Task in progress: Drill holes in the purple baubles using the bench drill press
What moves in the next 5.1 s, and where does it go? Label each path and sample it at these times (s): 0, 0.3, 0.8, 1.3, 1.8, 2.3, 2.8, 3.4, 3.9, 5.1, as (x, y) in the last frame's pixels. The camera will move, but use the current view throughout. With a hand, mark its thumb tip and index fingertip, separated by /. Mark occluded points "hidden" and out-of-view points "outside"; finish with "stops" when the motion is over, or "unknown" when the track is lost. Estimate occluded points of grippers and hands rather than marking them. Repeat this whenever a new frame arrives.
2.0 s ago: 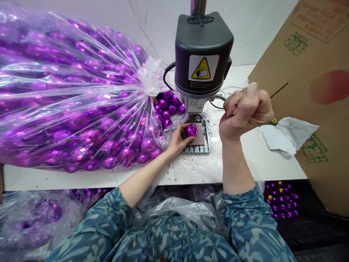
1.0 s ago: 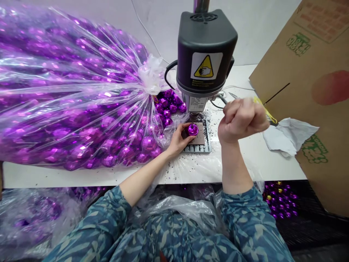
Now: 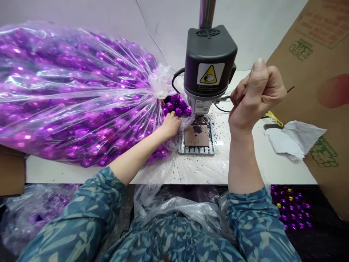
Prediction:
purple faceted bauble: hidden hidden (187, 128) (190, 133) (191, 131) (194, 132) (197, 132) (197, 132) (197, 132) hidden
drill press feed lever: (227, 97) (229, 97) (229, 98) (230, 98) (230, 98) (232, 98) (230, 98) (227, 102) (227, 104) (229, 96)
left hand: (180, 126)/(180, 128) (179, 120)/(184, 114) (181, 120)/(187, 121) (192, 136)/(189, 125) (194, 133)/(191, 125) (197, 138)/(194, 126) (200, 138)/(196, 126) (201, 138)/(194, 128) (201, 138)/(195, 128) (176, 125)/(182, 123)
right hand: (265, 59)/(250, 93) (264, 60)/(248, 94) (263, 60)/(249, 95) (271, 64)/(249, 96) (262, 65)/(248, 97) (265, 67)/(248, 96) (260, 68)/(247, 97) (253, 96)/(241, 119) (242, 111)/(238, 127) (260, 58)/(249, 91)

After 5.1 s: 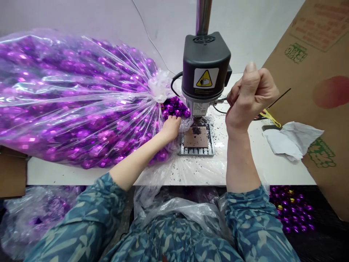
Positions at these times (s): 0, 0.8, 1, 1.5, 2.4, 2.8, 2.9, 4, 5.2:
purple faceted bauble: hidden (174, 113) (177, 116) (189, 138) (190, 133) (194, 133) (196, 134) (196, 134) hidden
drill press feed lever: (224, 99) (224, 100) (224, 101) (224, 100) (227, 102) (227, 101) (226, 101) (223, 106) (224, 100)
left hand: (176, 127)/(181, 125) (177, 123)/(181, 116) (177, 112)/(179, 107) (186, 132)/(188, 132) (193, 133)/(187, 127) (199, 138)/(193, 128) (201, 139)/(194, 128) (201, 139)/(194, 129) (177, 122)/(181, 118)
right hand: (252, 64)/(244, 94) (253, 63)/(243, 96) (254, 64)/(242, 97) (254, 68)/(241, 97) (261, 74)/(242, 100) (262, 73)/(241, 100) (260, 74)/(243, 100) (237, 112)/(233, 128) (254, 59)/(245, 93)

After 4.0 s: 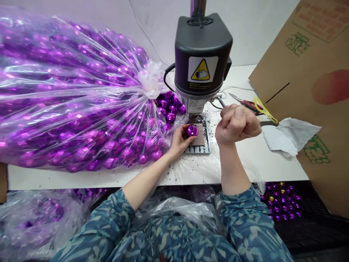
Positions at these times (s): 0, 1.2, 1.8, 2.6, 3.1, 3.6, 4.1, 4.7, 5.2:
purple faceted bauble: hidden hidden hidden (185, 132) (191, 131) (192, 130) (192, 130) (192, 131) (194, 197)
drill press feed lever: (222, 103) (223, 96) (224, 96) (225, 97) (227, 96) (224, 98) (222, 102) (222, 104) (222, 96)
left hand: (197, 136)/(190, 126) (172, 119)/(177, 115) (175, 115)/(177, 106) (189, 131)/(184, 127) (195, 134)/(190, 125) (196, 135)/(189, 126) (196, 136)/(190, 126) (196, 135)/(190, 126) (200, 210)/(196, 193)
right hand: (238, 110)/(232, 126) (262, 44)/(248, 88) (261, 50)/(243, 87) (270, 52)/(247, 89) (275, 51)/(246, 91) (254, 77)/(242, 109) (244, 103)/(233, 122) (241, 103)/(234, 124) (271, 49)/(248, 87)

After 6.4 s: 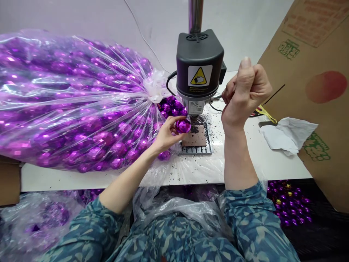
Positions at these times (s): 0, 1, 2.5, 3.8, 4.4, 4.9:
purple faceted bauble: (183, 127) (183, 134) (193, 132) (192, 135) hidden hidden
left hand: (186, 134)/(185, 118) (177, 122)/(182, 125) (197, 137)/(191, 129) (196, 139)/(190, 131) (176, 134)/(186, 132) (177, 123)/(180, 116)
right hand: (254, 59)/(239, 91) (253, 63)/(237, 93) (244, 84)/(237, 110) (241, 62)/(236, 94) (247, 61)/(239, 92) (246, 65)/(239, 94)

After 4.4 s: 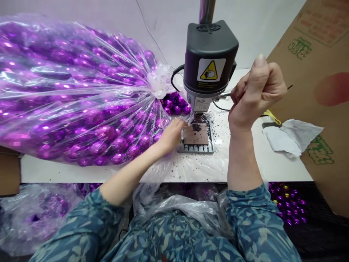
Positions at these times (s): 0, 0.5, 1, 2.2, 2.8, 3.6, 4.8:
purple faceted bauble: hidden hidden (189, 132) (192, 131) (196, 131) (196, 131) (199, 194)
left hand: (179, 131)/(189, 130) (180, 120)/(183, 113) (194, 132)/(189, 127) (196, 135)/(190, 127) (199, 136)/(194, 126) (200, 136)/(195, 126) (198, 193)/(204, 191)
right hand: (266, 56)/(250, 90) (264, 60)/(250, 92) (265, 63)/(249, 96) (264, 68)/(247, 98) (260, 74)/(248, 104) (245, 105)/(238, 123) (268, 53)/(252, 88)

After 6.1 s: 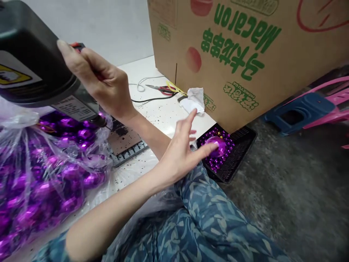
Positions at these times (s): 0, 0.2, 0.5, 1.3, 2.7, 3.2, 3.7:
purple faceted bauble: hidden hidden hidden (73, 122) (116, 133) (119, 133) (119, 132)
drill press feed lever: (80, 87) (79, 87) (79, 86) (78, 85) (73, 87) (72, 86) (77, 88)
left hand: (210, 143)/(204, 116) (170, 146)/(181, 146) (77, 142)/(87, 136) (63, 119)/(67, 115) (118, 133)/(109, 129) (124, 135)/(115, 130) (124, 134)/(114, 130)
right hand: (65, 55)/(79, 81) (61, 49)/(80, 78) (56, 38)/(100, 82) (57, 41)/(103, 83) (48, 42)/(101, 81) (52, 43)/(100, 82) (78, 67)/(116, 99)

